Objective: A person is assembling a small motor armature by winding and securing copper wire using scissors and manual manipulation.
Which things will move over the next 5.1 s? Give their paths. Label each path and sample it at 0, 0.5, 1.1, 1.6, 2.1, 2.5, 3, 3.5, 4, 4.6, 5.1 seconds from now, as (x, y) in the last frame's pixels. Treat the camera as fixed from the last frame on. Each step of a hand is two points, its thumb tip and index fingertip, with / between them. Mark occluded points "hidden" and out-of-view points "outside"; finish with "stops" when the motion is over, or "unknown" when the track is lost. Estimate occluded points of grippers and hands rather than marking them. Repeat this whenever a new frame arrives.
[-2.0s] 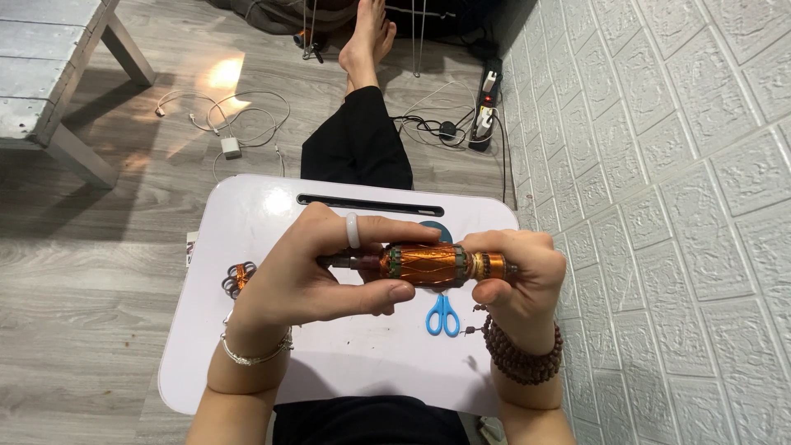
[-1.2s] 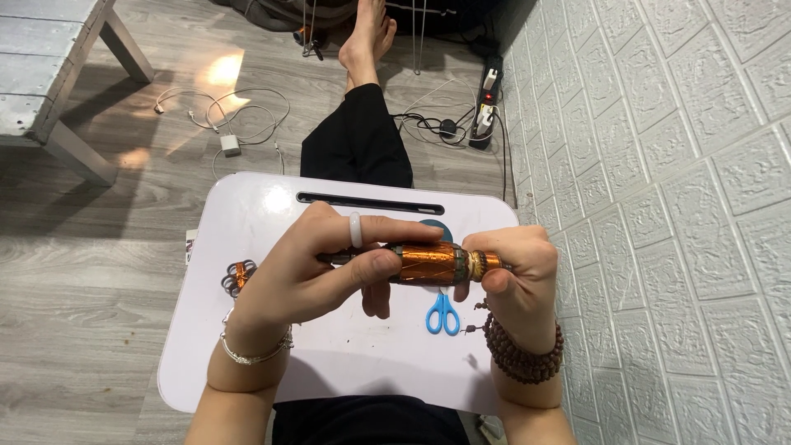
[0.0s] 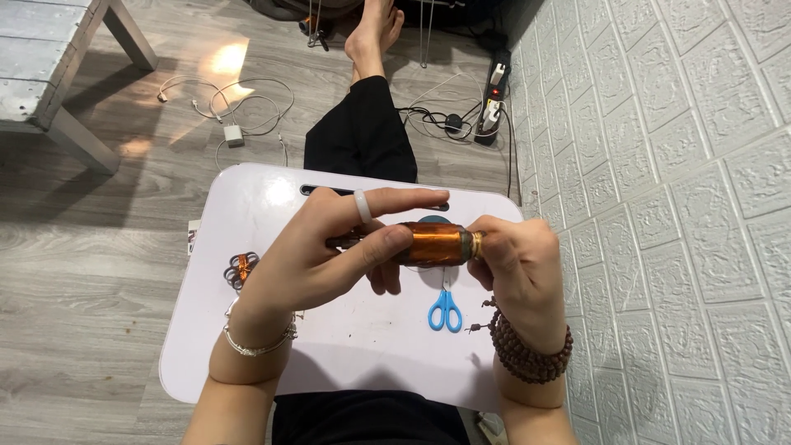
copper-wound motor armature: (433, 245) (435, 248) (443, 261) (448, 254) (447, 261) (445, 262) (445, 271) (443, 266) (440, 266) (440, 262) (436, 258)
left hand: (408, 239)/(438, 198) (414, 298)/(431, 212) (417, 315)/(433, 231) (421, 290)/(435, 220) (418, 286)/(433, 223) (415, 290)/(438, 228) (422, 320)/(437, 246) (420, 301)/(443, 242) (414, 289)/(436, 240) (410, 279)/(431, 241) (407, 272)/(429, 236)
right hand: (491, 238)/(458, 260) (482, 264)/(470, 224) (463, 295)/(458, 233) (452, 285)/(471, 230) (452, 291)/(476, 236) (445, 283)/(475, 244) (438, 279)/(471, 247) (444, 288)/(479, 232) (452, 294)/(486, 231) (439, 292)/(480, 218) (433, 285)/(473, 209)

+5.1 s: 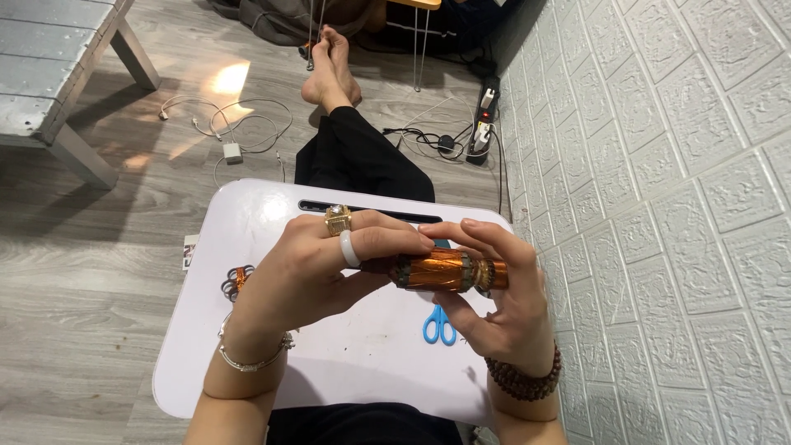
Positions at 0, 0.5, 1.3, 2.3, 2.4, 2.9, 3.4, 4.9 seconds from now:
copper-wound motor armature: (433, 271) (432, 274) (427, 277) (426, 278) (425, 279) (424, 281) (421, 283) (429, 279)
left hand: (405, 283)/(426, 249) (405, 282)/(425, 232) (402, 269)/(421, 210) (397, 267)/(420, 217) (398, 266)/(420, 217) (403, 251)/(416, 217) (406, 246)/(417, 212) (417, 315)/(421, 260)
right hand: (429, 296)/(468, 225) (436, 302)/(458, 241) (423, 305)/(456, 246) (429, 308)/(459, 242) (428, 308)/(458, 243) (434, 314)/(461, 249) (427, 311)/(479, 252) (440, 316)/(482, 238)

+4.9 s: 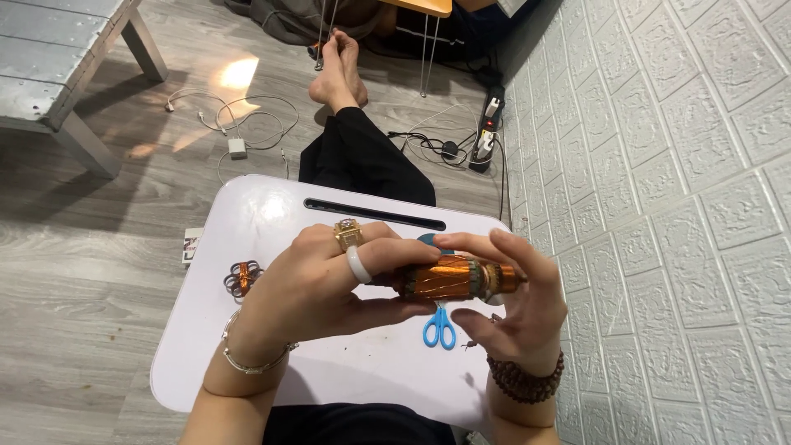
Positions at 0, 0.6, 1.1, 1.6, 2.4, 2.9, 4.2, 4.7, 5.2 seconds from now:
copper-wound motor armature: (441, 278) (445, 285) (439, 274) (439, 278) (443, 284) (444, 271) (448, 279) (446, 278) (458, 277)
left hand: (428, 313)/(436, 259) (429, 316)/(435, 265) (423, 297)/(411, 256) (418, 294)/(412, 257) (435, 322)/(430, 270) (429, 295)/(429, 254) (421, 300)/(420, 261) (420, 297)/(415, 260) (424, 305)/(432, 268)
right hand: (449, 316)/(496, 240) (452, 317)/(472, 251) (437, 306)/(471, 256) (439, 306)/(488, 260) (442, 294)/(475, 258) (437, 300)/(467, 248) (438, 307)/(468, 257) (436, 304)/(466, 256) (459, 300)/(489, 258)

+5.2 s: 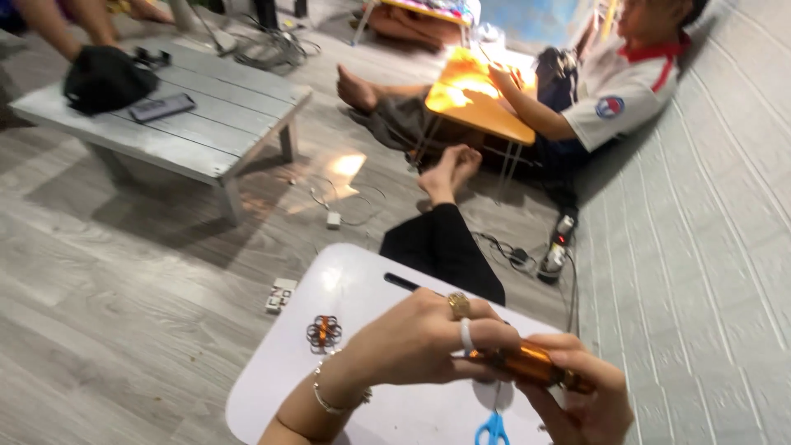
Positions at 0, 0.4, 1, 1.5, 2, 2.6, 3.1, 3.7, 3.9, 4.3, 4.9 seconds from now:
copper-wound motor armature: (528, 363) (525, 368) (519, 369) (517, 366) (520, 369) (522, 358) (516, 358) stops
right hand: (520, 389)/(558, 353) (519, 387)/(546, 350) (517, 387)/(541, 351) (514, 386)/(545, 352) (517, 386)/(539, 344) (521, 386)/(526, 349) (515, 381)/(547, 334) (517, 386)/(547, 337) (514, 386)/(541, 341) (517, 388)/(548, 340) (510, 386)/(539, 334)

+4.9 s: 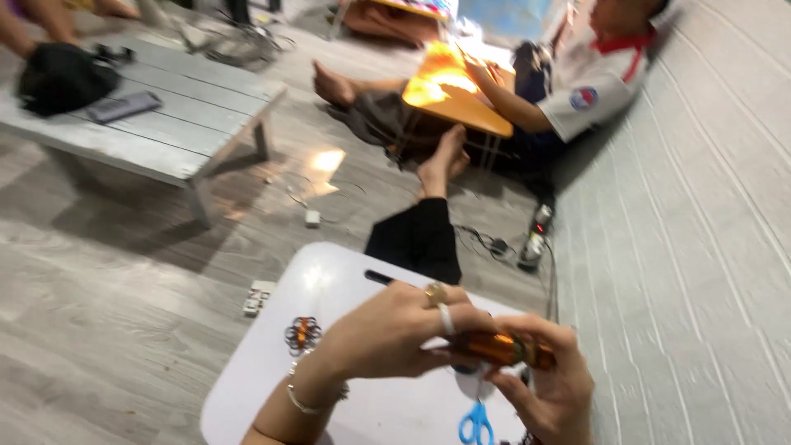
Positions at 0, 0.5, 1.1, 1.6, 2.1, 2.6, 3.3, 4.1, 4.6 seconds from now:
left hand: (470, 364)/(497, 326) (471, 367)/(493, 300) (479, 365)/(501, 308) (480, 392)/(475, 329) (479, 362)/(488, 326) (461, 358)/(484, 316) (481, 384)/(486, 332) (464, 363)/(478, 327) (463, 339)/(471, 321)
right hand: (491, 373)/(517, 320) (485, 361)/(514, 321) (486, 359)/(547, 306) (481, 389)/(505, 329) (491, 381)/(521, 324) (482, 377)/(519, 339) (498, 390)/(542, 353) (518, 397)/(543, 349) (506, 379)/(535, 331)

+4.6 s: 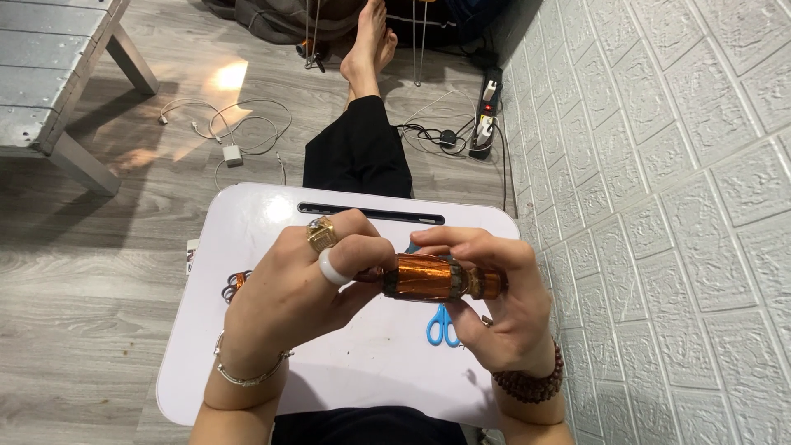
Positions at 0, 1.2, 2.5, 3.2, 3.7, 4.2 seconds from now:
copper-wound motor armature: (423, 278) (418, 270) (421, 264) (412, 269) (417, 266) (411, 242)
left hand: (391, 276)/(387, 258) (412, 304)/(418, 240) (420, 295)/(418, 239) (408, 297)/(407, 248) (414, 294)/(413, 239) (414, 276)/(398, 220)
right hand: (444, 307)/(460, 252) (438, 301)/(453, 244) (446, 292)/(423, 245) (450, 297)/(419, 241) (453, 294)/(426, 240) (451, 273)/(464, 259)

